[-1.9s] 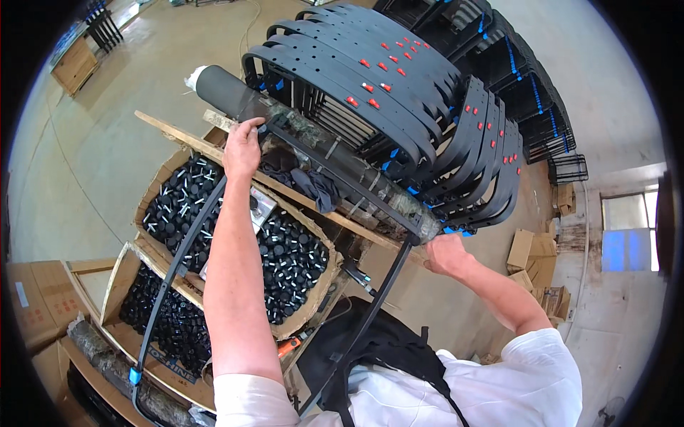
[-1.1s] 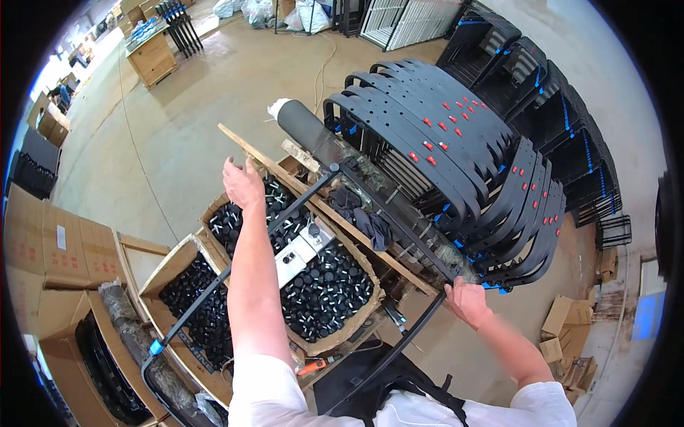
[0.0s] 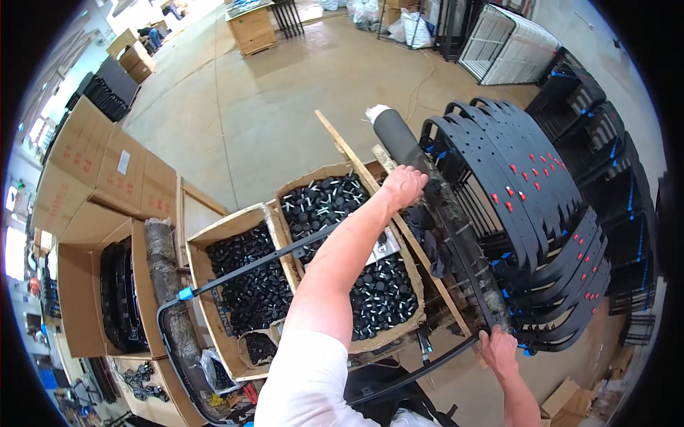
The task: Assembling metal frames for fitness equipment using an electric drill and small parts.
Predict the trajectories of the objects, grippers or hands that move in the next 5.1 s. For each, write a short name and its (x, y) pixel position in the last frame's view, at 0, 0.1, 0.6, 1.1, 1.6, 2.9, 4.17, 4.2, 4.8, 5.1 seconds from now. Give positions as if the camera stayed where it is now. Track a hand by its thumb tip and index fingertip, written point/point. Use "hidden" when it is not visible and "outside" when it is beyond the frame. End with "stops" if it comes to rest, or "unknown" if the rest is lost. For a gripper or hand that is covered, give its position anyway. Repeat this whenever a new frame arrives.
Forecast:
black round threaded foot: hidden hidden hidden hidden hidden (387, 341) (287, 233) (287, 230) (269, 238) (269, 238)
black round threaded foot: hidden hidden hidden hidden (304, 202) (336, 381) hidden hidden hidden hidden
left hand: (422, 194)/(418, 184) (419, 192)/(414, 183) (308, 218)/(311, 202) (308, 222)/(305, 211) (308, 211)/(304, 202) (335, 384)/(341, 374) (351, 406)/(356, 398) stops
right hand: (483, 335)/(493, 337) (484, 335)/(494, 338) (485, 335)/(495, 337) (484, 336)/(494, 338) (483, 334)/(494, 336) (390, 350)/(384, 332) (292, 239)/(280, 232) (291, 237)/(278, 232) (268, 244)/(275, 232) (270, 243)/(280, 233)

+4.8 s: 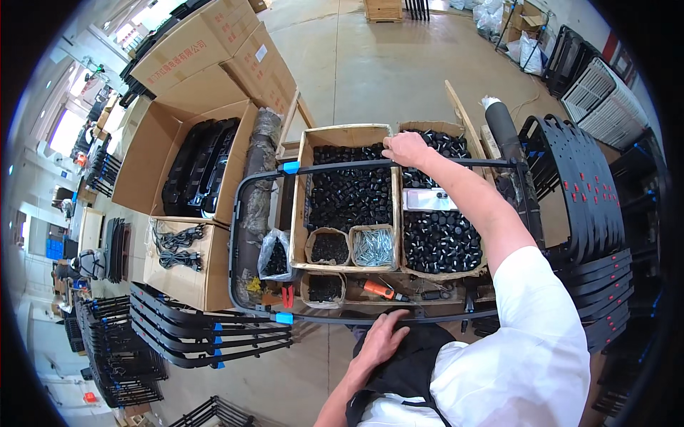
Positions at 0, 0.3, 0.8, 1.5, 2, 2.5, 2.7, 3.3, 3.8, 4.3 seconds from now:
left hand: (405, 329)/(407, 317) (399, 330)/(402, 316) (410, 324)/(412, 312) (410, 322)/(415, 313) (406, 324)/(403, 310) (412, 321)/(415, 313) (410, 318)/(409, 303) (407, 318)/(413, 311) (411, 320)/(403, 301) (401, 326)/(408, 309)
right hand: (385, 154)/(393, 149) (387, 153)/(397, 151) (385, 149)/(396, 145) (394, 152)/(405, 145) (390, 150)/(402, 145) (408, 158)/(407, 150) (411, 155)/(410, 149) (406, 155)/(406, 150) (408, 156)/(408, 151) (408, 160)/(408, 156)

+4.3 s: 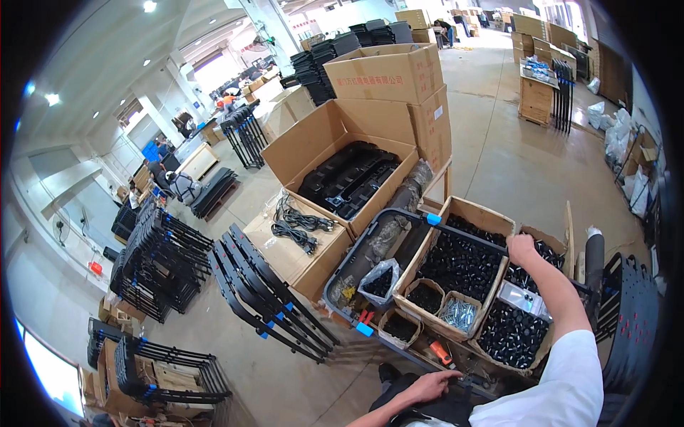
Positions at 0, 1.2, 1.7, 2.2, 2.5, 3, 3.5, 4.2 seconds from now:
black power cord: (299, 223) (299, 223) (299, 223) (299, 223) (298, 220) (288, 221) (252, 186) (402, 313)
left hand: (446, 385)/(459, 375) (459, 383)/(463, 372) (410, 349)/(408, 329) (313, 234)/(313, 235) (310, 214)/(307, 222) (297, 209)/(300, 210) (254, 187)/(260, 185) (406, 328)/(411, 318)
right hand: (516, 257)/(517, 254) (506, 251)/(511, 244) (501, 271)/(506, 257) (461, 388)/(474, 386) (457, 390)/(477, 388) (468, 395)/(480, 385) (475, 397)/(482, 388) (464, 389)/(471, 386)

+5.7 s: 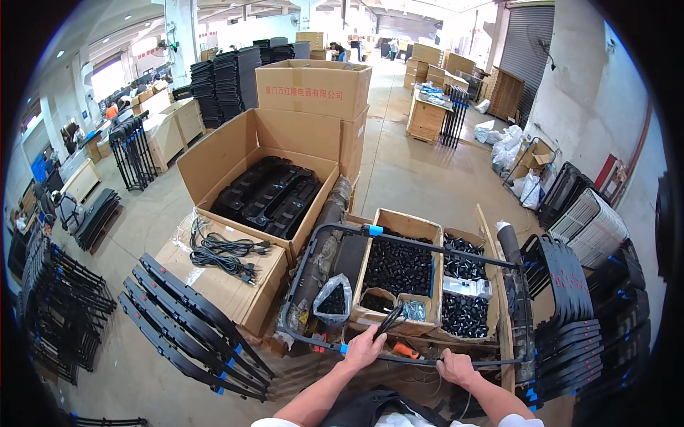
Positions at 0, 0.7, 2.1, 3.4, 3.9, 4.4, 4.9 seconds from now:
black power cord: (387, 323) (392, 327) (401, 323) (336, 376) (311, 369) (321, 378) (320, 376)
left hand: (385, 336)/(380, 330) (391, 332)/(396, 344) (410, 342)/(409, 354) (291, 351)/(298, 337) (299, 344)/(307, 338) (311, 352)/(318, 354) (314, 350)/(319, 356)
right hand: (439, 365)/(447, 359) (408, 292)/(397, 295) (428, 230)/(417, 234) (342, 385)/(329, 388) (322, 386)/(318, 385) (326, 391)/(323, 391) (327, 389)/(323, 388)

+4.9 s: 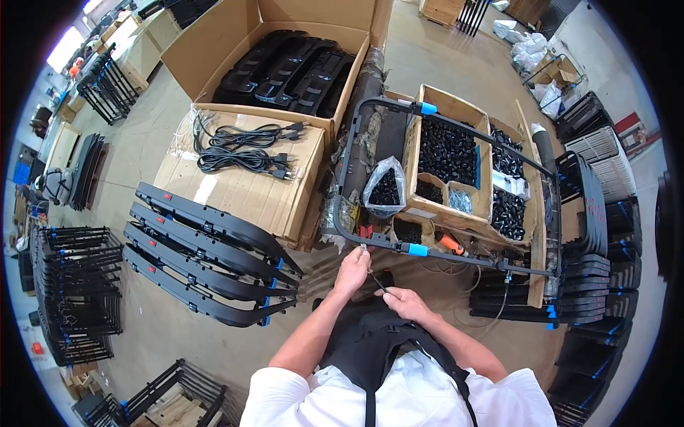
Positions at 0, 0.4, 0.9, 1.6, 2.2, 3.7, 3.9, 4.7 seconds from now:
black power cord: (377, 282) (369, 281) (370, 280) (369, 284) (369, 283) (365, 282) (363, 279) (350, 278)
left hand: (365, 251)/(369, 256) (358, 249)/(355, 256) (356, 252)/(357, 257) (354, 252)/(354, 261) (355, 256)/(359, 261) (357, 257)/(359, 261) (353, 259)/(354, 258) (350, 296)/(351, 299)
right hand: (385, 296)/(379, 294) (379, 293)/(372, 292) (381, 294)/(374, 293) (377, 297)/(370, 298) (378, 298)/(369, 300) (372, 298)/(363, 299) (371, 294)/(362, 296) (359, 270)/(361, 272)

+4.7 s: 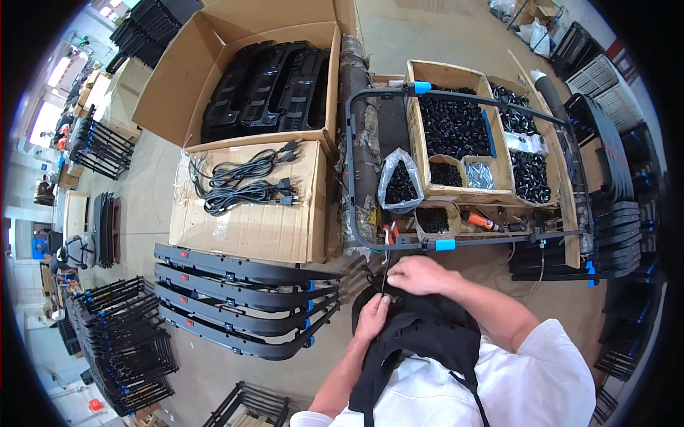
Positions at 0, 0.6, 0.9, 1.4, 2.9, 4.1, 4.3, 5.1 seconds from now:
black power cord: (384, 283) (385, 275) (383, 268) (376, 243) (376, 223) (379, 219) (379, 218) (387, 226)
small black plastic cord clip: hidden hidden hidden hidden hidden hidden (404, 178) (403, 261)
left hand: (387, 299)/(390, 301) (387, 301)/(389, 300) (381, 293)/(381, 286) (378, 265)/(381, 264) (384, 257)/(389, 260) unknown
right hand: (390, 276)/(394, 276) (386, 239)/(398, 241) (393, 198)/(390, 210) (385, 207)/(389, 215) (406, 178)/(405, 180) (402, 182)/(396, 180) (409, 182)/(405, 176) (406, 261)/(401, 261)

